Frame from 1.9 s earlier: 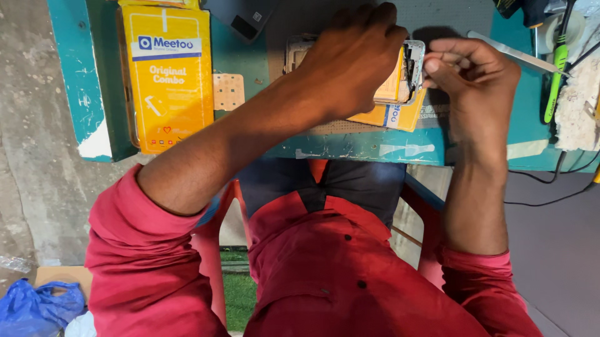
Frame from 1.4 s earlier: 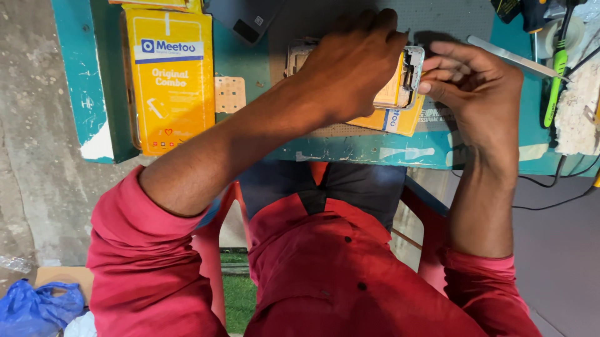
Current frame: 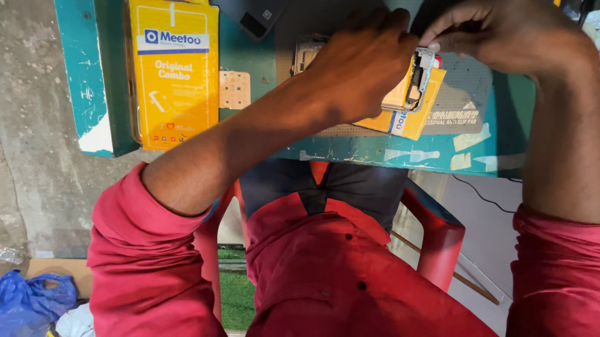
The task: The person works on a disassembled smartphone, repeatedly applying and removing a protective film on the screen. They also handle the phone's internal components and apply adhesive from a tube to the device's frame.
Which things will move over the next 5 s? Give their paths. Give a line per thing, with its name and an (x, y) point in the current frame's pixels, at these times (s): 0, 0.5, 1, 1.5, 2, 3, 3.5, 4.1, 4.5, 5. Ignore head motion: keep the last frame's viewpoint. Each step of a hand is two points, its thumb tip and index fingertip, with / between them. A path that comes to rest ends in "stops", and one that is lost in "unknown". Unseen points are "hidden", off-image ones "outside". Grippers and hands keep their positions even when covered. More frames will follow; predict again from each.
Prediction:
disassembled smartphone with new screen: (363, 73) (361, 75) (363, 77) (362, 76) (363, 77) (362, 79) (362, 81) (365, 86) stops
left hand: (368, 94)/(403, 44) (366, 98)/(398, 48) (368, 100)/(399, 50) (373, 106)/(402, 49) (369, 101)/(400, 50) (373, 118)/(398, 47) (374, 122)/(409, 48) (380, 129)/(409, 54) stops
right hand: (433, 49)/(425, 41) (437, 55)/(428, 41) (422, 117)/(437, 94) (406, 131)/(427, 97) (398, 136)/(415, 100) (406, 120)/(421, 102) (415, 116)/(413, 104) (418, 116)/(417, 105) (424, 115)/(413, 106) (417, 121)/(423, 117)

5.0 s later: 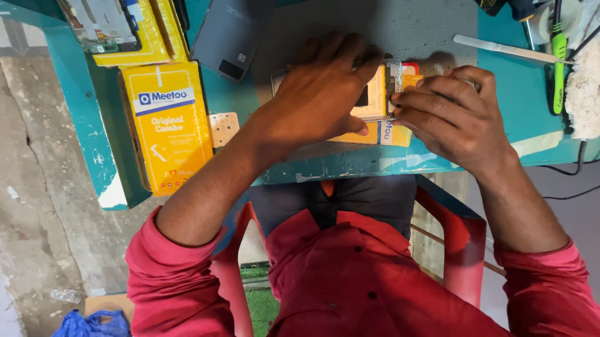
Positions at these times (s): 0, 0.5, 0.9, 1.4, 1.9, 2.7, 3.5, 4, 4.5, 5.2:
left hand: (361, 132)/(378, 55) (357, 130)/(378, 55) (357, 131)/(380, 56) (354, 122)/(375, 51) (351, 122)/(369, 55) (353, 124)/(370, 59) (354, 125)/(372, 54) (354, 118)/(374, 56) stops
right hand: (398, 119)/(402, 115) (396, 123)/(391, 113) (393, 118)/(390, 107) (393, 122)/(391, 120) (386, 129)/(392, 115) (397, 125)/(393, 118) (390, 137)/(405, 117) (391, 133)/(396, 126) (395, 127)/(403, 119) (387, 107)/(394, 75)

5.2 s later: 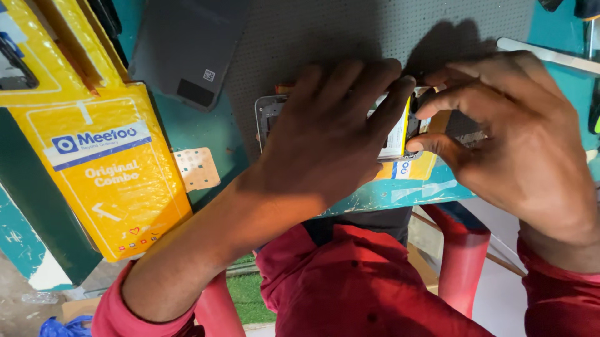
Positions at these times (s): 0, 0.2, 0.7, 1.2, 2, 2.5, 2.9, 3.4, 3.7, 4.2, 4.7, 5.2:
disassembled smartphone with new screen: (344, 126) (346, 126) (344, 124) (345, 127) (352, 144) (359, 159) (376, 182) (374, 185) (377, 185) (377, 190) (377, 187) (386, 193)
left hand: (372, 153)/(399, 85) (369, 157)/(399, 90) (380, 168)/(405, 75) (377, 164)/(406, 77) (378, 187)/(413, 103) (406, 156)/(434, 119) (411, 197)/(447, 179) (407, 211)/(432, 195) (411, 218)/(438, 196) (403, 218)/(433, 197) (414, 219)/(400, 209) (420, 221)/(407, 214)
right hand: (414, 146)/(431, 109) (413, 148)/(429, 110) (416, 152)/(426, 94) (418, 153)/(428, 86) (429, 121)/(426, 95) (440, 127)/(442, 111) (464, 165)/(483, 147) (494, 167)/(483, 168) (493, 176)/(488, 168) (425, 192)/(455, 188) (445, 178)/(457, 178) (431, 195)/(449, 192)

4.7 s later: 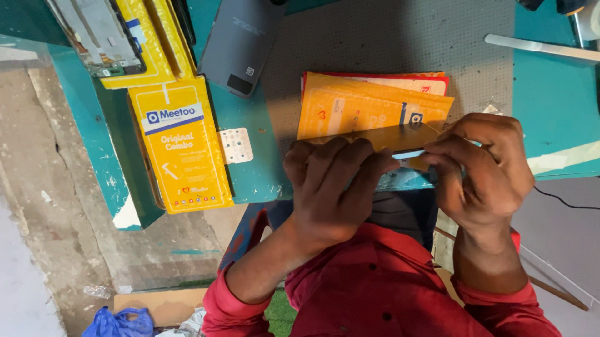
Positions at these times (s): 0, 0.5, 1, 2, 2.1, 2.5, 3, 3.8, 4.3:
disassembled smartphone with new screen: (369, 148) (374, 149) (370, 163) (409, 203) (412, 169) (422, 116) (479, 137) (386, 275) (374, 300)
left hand: (396, 169)/(381, 155) (401, 171)/(386, 158) (355, 177)/(342, 157) (409, 219)/(397, 207) (413, 220)/(403, 204) (474, 195)/(447, 171) (376, 212)/(368, 176) (352, 290)/(357, 275) (352, 310)/(355, 302)
right hand: (432, 148)/(437, 142) (415, 157)/(425, 147) (427, 154)/(440, 149) (358, 218)/(420, 198) (349, 209)/(399, 183) (392, 154)/(405, 137) (481, 180)/(507, 142) (415, 296)/(397, 265) (396, 298)/(390, 290)

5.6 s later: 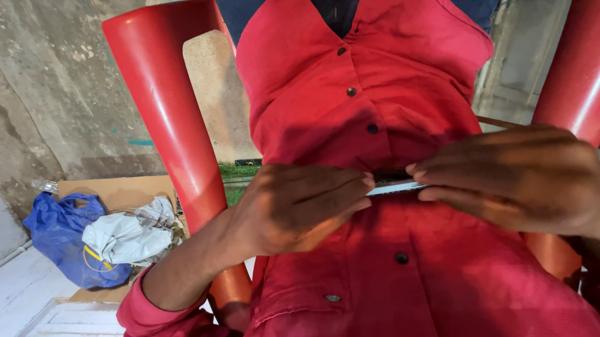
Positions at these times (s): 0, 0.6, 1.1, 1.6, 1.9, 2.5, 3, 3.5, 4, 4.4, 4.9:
disassembled smartphone with new screen: (398, 184) (399, 192) (397, 192) (402, 192) (401, 187) (400, 181) (402, 176) (384, 177) (377, 182) stops
left hand: (359, 205)/(363, 185) (372, 224)/(369, 203) (388, 226)/(388, 208) (374, 218)/(385, 195) (369, 209)/(383, 189) (373, 199)/(377, 177) (367, 196)/(372, 176) (361, 196)/(365, 169) (354, 194)/(353, 183) (343, 199)/(358, 185) (361, 195)/(363, 183)
right hand: (424, 193)/(425, 169) (424, 206)/(422, 179) (421, 216)/(422, 194) (415, 201)/(421, 187) (424, 199)/(422, 175) (426, 188)/(429, 170) (443, 182)/(434, 160) (414, 180)/(408, 165) (398, 183)/(402, 170) (402, 182)/(399, 176) (390, 185)/(392, 167)

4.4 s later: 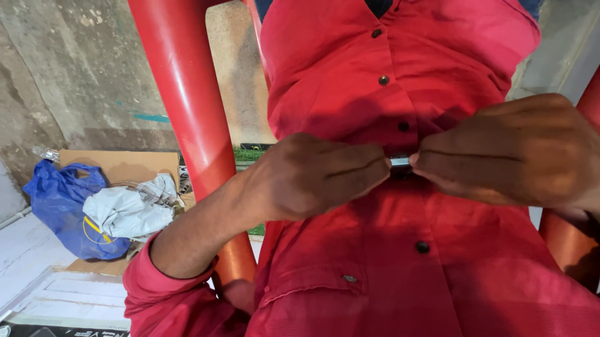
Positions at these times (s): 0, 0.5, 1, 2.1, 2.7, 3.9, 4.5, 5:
disassembled smartphone with new screen: (400, 166) (402, 166) (400, 168) (404, 168) (398, 165) (381, 170) stops
left hand: (364, 181)/(382, 167) (384, 178)/(389, 164) (385, 181)/(391, 165) (373, 182)/(380, 167) (348, 174)/(355, 155) (355, 175)/(369, 164) (350, 174)/(363, 170) (350, 171)/(367, 163)
right hand: (425, 168)/(424, 161) (413, 170)/(419, 150) (415, 175)/(413, 161) (429, 166)/(427, 155) (453, 160)/(452, 152) (414, 165)/(404, 153) (414, 165)/(403, 152) (415, 163)/(394, 149)

